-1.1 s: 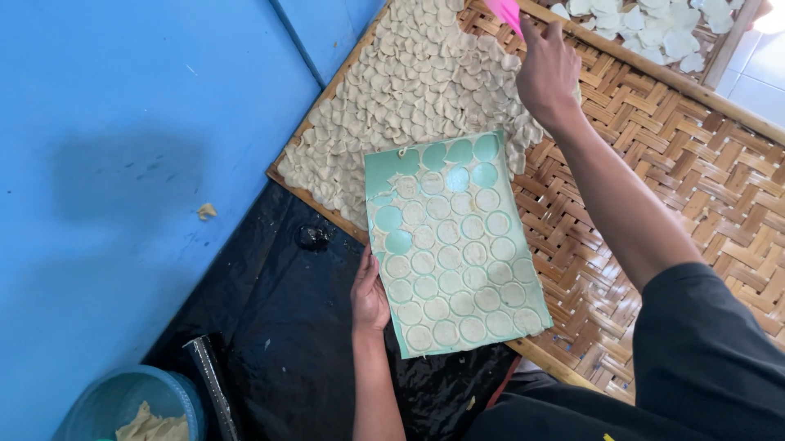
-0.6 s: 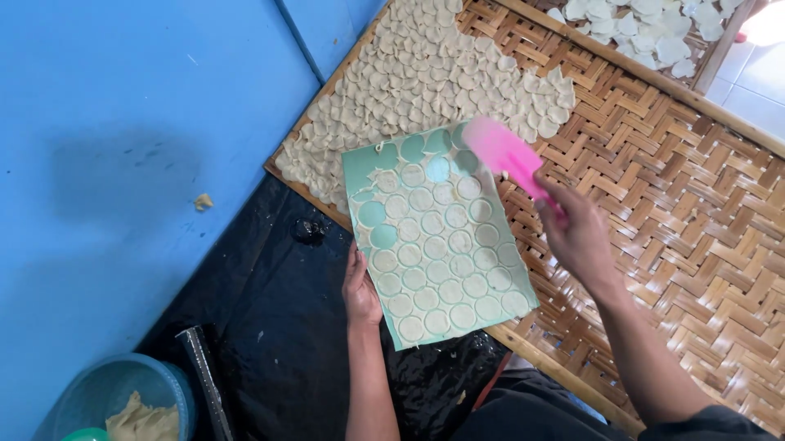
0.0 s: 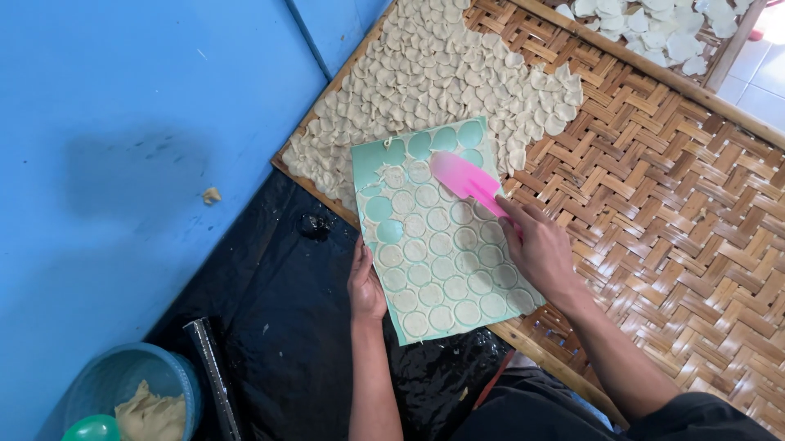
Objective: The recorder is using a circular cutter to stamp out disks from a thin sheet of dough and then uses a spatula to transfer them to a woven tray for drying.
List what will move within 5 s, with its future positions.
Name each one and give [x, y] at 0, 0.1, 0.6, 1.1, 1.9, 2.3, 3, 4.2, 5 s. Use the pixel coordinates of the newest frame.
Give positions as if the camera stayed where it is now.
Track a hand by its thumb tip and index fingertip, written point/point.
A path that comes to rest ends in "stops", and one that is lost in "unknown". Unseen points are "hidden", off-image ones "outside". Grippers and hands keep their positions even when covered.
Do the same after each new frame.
green mold sheet with circles: [439, 232] [440, 232] [442, 232] [445, 230] [448, 232] [448, 232] [427, 232] [361, 249] [361, 249]
pink spatula: [477, 187] [477, 188] [474, 188] [465, 184] [501, 23] [507, 27] [490, 88] [417, 191] [408, 196]
dough disk: hidden hidden hidden hidden [479, 186] [479, 186] [459, 181] [368, 194] [361, 193]
left hand: [365, 249]/[370, 227] [366, 248]/[371, 228] [368, 248]/[372, 227] [368, 249]/[371, 229] [370, 249]/[375, 228] [369, 251]/[374, 229] [355, 258]/[359, 236] [303, 300]/[304, 278] [303, 302]/[303, 282]
right hand: [504, 222]/[498, 199] [503, 223]/[498, 200] [503, 220]/[497, 199] [502, 222]/[493, 204] [516, 56]/[518, 43] [522, 54]/[524, 40] [518, 132]/[514, 109] [453, 212]/[439, 194] [456, 218]/[439, 204]

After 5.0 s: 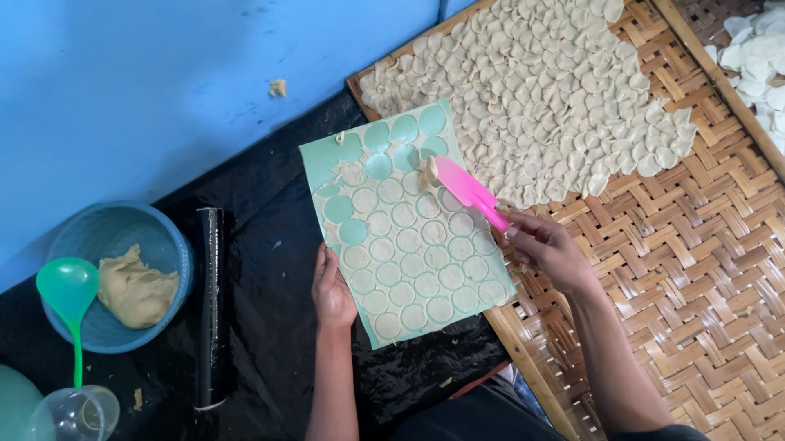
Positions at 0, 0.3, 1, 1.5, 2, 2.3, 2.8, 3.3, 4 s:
green mold sheet with circles: [404, 224] [403, 225] [448, 238] [466, 248] [464, 249] [461, 232] [451, 224] [413, 254] [362, 284]
pink spatula: [472, 194] [480, 186] [626, 74] [637, 52] [646, 54] [625, 104] [512, 215] [472, 219] [387, 262]
dough disk: [428, 172] [442, 153] hidden hidden hidden hidden hidden hidden hidden
left hand: [329, 251]/[336, 231] [330, 251]/[336, 231] [373, 250]/[381, 233] [390, 256]/[399, 240] [389, 252]/[400, 236] [385, 237]/[395, 219] [379, 234]/[389, 217] [337, 273]/[346, 253] [292, 319]/[295, 298]
right hand: [511, 235]/[499, 214] [516, 228]/[503, 209] [633, 119]/[634, 104] [644, 91]/[645, 77] [660, 98]/[660, 73] [637, 152]/[640, 131] [531, 261]/[533, 239] [501, 262]/[500, 237] [421, 289]/[414, 263]

